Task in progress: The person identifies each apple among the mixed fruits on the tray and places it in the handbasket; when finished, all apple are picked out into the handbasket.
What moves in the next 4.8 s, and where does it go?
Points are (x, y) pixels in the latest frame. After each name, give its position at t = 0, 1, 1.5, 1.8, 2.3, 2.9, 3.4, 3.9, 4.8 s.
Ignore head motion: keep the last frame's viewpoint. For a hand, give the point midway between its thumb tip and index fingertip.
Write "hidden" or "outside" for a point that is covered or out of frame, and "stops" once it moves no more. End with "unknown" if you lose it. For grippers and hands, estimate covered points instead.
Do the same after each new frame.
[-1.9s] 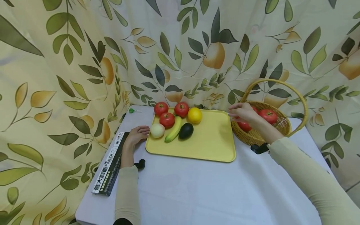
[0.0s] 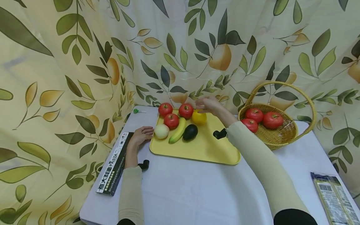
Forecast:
red apple: (186, 111) (186, 111) (186, 111) (186, 111) (185, 111) (186, 111) (188, 109) (193, 108) (207, 108)
right hand: (202, 102) (195, 99) (195, 101) (195, 105) (194, 106) (195, 106) (197, 104) (202, 104) (217, 104)

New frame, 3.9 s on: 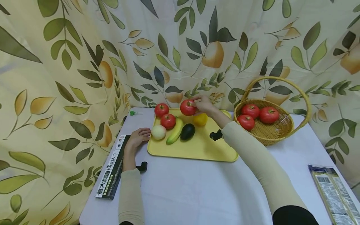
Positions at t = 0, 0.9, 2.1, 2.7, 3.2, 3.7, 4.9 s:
red apple: (188, 108) (202, 107) (237, 111) (251, 115) (260, 120) (264, 125) (255, 129)
right hand: (197, 103) (212, 102) (247, 105) (262, 108) (271, 113) (274, 118) (264, 123)

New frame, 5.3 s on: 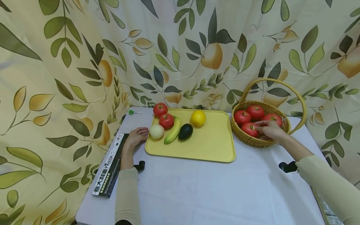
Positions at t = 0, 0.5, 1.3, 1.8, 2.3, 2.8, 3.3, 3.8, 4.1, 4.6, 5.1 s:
right hand: (261, 126) (262, 120) (244, 113) (228, 111) (216, 107) (205, 107) (196, 107) (187, 109) (184, 111) (179, 113) (178, 113)

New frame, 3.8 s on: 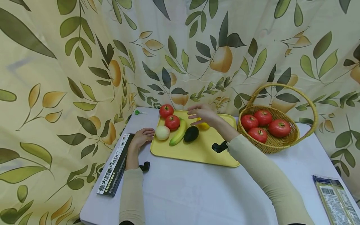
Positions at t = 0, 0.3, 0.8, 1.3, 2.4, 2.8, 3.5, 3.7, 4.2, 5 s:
red apple: (172, 122) (172, 122) (172, 122) (172, 122) (172, 123) (173, 122) (180, 119) (184, 120) (195, 120) (225, 119)
right hand: (195, 111) (191, 113) (186, 115) (184, 115) (181, 118) (182, 116) (189, 114) (193, 115) (206, 114) (235, 114)

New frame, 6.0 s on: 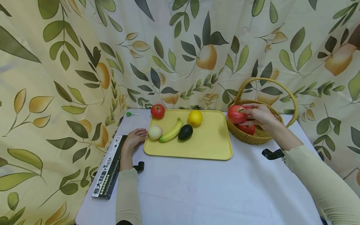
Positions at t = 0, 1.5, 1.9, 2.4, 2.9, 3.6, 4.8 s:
red apple: (237, 114) hidden (264, 124) (264, 126) (260, 128) (255, 129) (254, 130)

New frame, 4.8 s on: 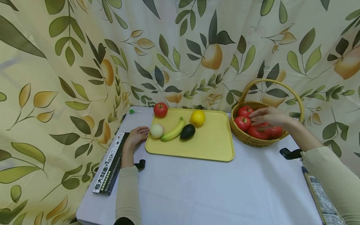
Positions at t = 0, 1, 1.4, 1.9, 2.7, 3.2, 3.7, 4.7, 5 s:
right hand: (256, 119) (227, 112) (215, 108) (203, 106) (191, 106) (184, 109) (177, 106) (173, 106) (170, 106)

